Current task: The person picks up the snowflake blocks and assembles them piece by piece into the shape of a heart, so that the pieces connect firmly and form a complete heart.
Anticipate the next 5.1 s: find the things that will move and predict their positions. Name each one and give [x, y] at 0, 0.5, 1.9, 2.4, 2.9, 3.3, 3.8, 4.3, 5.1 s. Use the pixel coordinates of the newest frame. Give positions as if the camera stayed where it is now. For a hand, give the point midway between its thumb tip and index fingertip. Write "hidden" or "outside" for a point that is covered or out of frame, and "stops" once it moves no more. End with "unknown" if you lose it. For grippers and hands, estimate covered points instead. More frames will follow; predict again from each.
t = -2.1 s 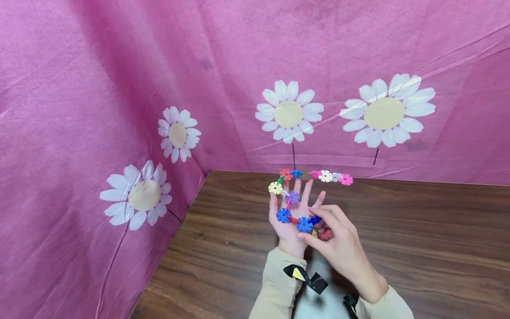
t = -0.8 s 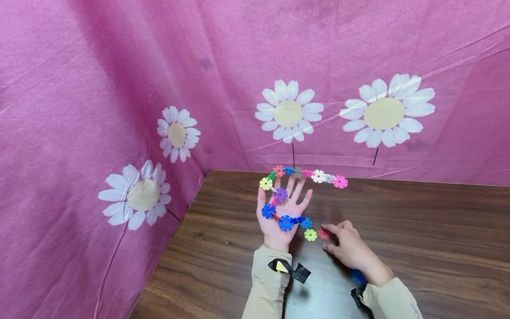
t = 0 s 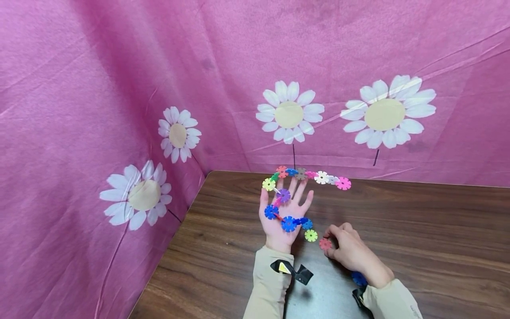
multicolored snowflake block chain: [284, 195] [291, 196] [292, 196] [291, 197] [290, 196] [290, 197] [311, 212] [334, 218] [340, 217]
red snowflake block: [325, 244] [328, 249] [321, 221] [321, 224] [319, 225] [324, 221] [341, 247] [362, 254] [366, 253]
left hand: [281, 182] [289, 182] [287, 184] [287, 185] [286, 185] [286, 186] [310, 200] [335, 208] [345, 213]
right hand: [335, 250] [339, 254] [329, 217] [329, 216] [326, 217] [334, 216] [346, 236] [368, 248] [371, 252]

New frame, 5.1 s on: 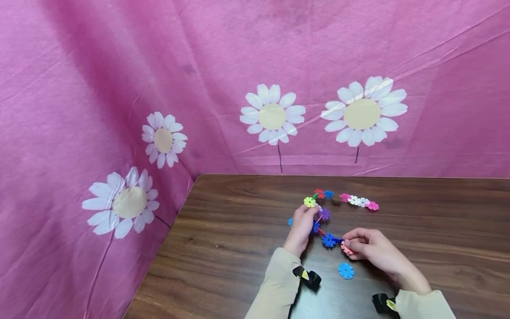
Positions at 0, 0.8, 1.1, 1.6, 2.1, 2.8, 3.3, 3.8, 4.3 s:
red snowflake block: [347, 247] [353, 236] [350, 237] [348, 238] [346, 238] [343, 234] stops
left hand: [329, 210] [331, 228] [337, 238] [341, 242] [341, 242] [337, 238] [334, 236] stops
right hand: [354, 245] [360, 234] [359, 237] [358, 238] [358, 238] [361, 239] [359, 264] [355, 274] [357, 274]

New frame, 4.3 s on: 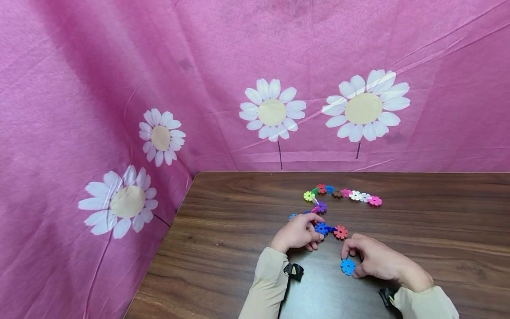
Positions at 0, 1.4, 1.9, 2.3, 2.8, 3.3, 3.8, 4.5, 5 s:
blue snowflake block: [347, 265] [355, 236] [354, 237] [352, 238] [350, 236] [349, 238] [348, 239] [347, 240] [346, 242]
right hand: [358, 272] [370, 241] [369, 244] [366, 244] [364, 242] [363, 245] [362, 246] [361, 247] [354, 250]

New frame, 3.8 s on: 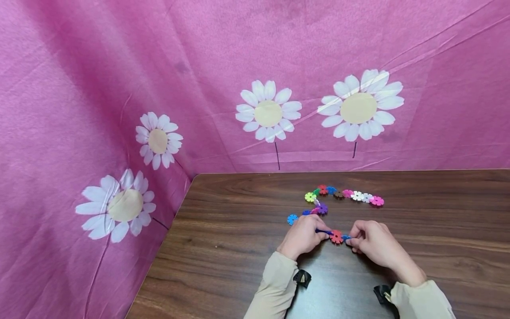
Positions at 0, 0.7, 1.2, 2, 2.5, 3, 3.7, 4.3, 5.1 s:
multicolored snowflake block chain: [322, 209] [322, 209] [323, 210] [339, 220] [340, 216] [340, 207] [340, 206] [341, 206] [338, 216]
red snowflake block: [336, 237] [336, 238] [335, 239] [325, 248] [325, 241] [318, 223] [317, 220] [317, 217] [310, 214]
blue snowflake block: [346, 237] [344, 239] [344, 241] [331, 260] [329, 252] [321, 234] [319, 230] [318, 227] [305, 223]
left hand: [339, 235] [338, 236] [338, 237] [331, 239] [298, 217] [299, 221] [294, 228] [296, 224] [299, 224]
right hand: [360, 244] [358, 246] [352, 249] [385, 220] [383, 227] [377, 226] [374, 225] [372, 226] [361, 250]

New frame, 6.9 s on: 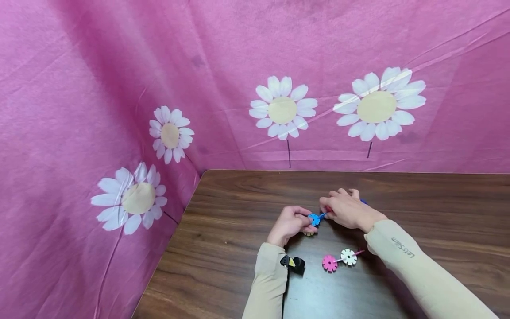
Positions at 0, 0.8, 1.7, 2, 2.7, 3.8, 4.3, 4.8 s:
multicolored snowflake block chain: [358, 253] [358, 255] [358, 254] [362, 269] [363, 235] [372, 235] stops
blue snowflake block: [323, 215] [322, 215] [319, 214] [317, 214] [325, 213] [334, 220] stops
blue snowflake block: [314, 220] [313, 220] [311, 218] [310, 217] [316, 215] [327, 226] stops
yellow-green snowflake block: [308, 233] [308, 233] [308, 233] [308, 233] [308, 233] [308, 229] [308, 229] [314, 223]
left hand: [322, 220] [320, 221] [319, 220] [317, 219] [312, 223] [318, 234] [317, 233] [319, 229]
right hand: [336, 218] [334, 218] [330, 218] [329, 218] [336, 215] [347, 223] stops

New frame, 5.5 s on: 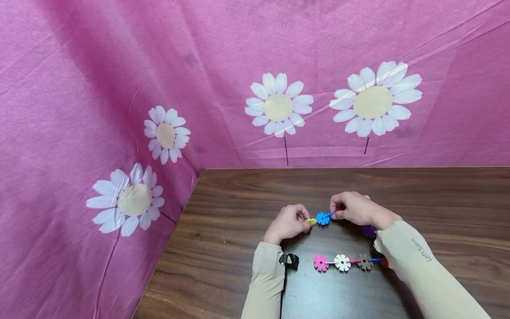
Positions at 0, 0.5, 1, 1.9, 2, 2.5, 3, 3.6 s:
multicolored snowflake block chain: [369, 231] [369, 232] [368, 235] [367, 234] [366, 234] [367, 233] [373, 234] [386, 241]
blue snowflake block: [323, 218] [321, 218] [320, 219] [317, 216] [317, 215] [319, 216] [329, 213] [341, 209]
yellow-green snowflake block: [312, 222] [312, 219] [310, 221] [309, 217] [308, 216] [310, 216] [319, 213] [330, 207]
left hand: [318, 226] [320, 225] [321, 226] [319, 221] [318, 221] [319, 220] [319, 233] [330, 252]
right hand: [342, 217] [341, 217] [339, 219] [337, 217] [336, 217] [337, 216] [344, 213] [356, 210]

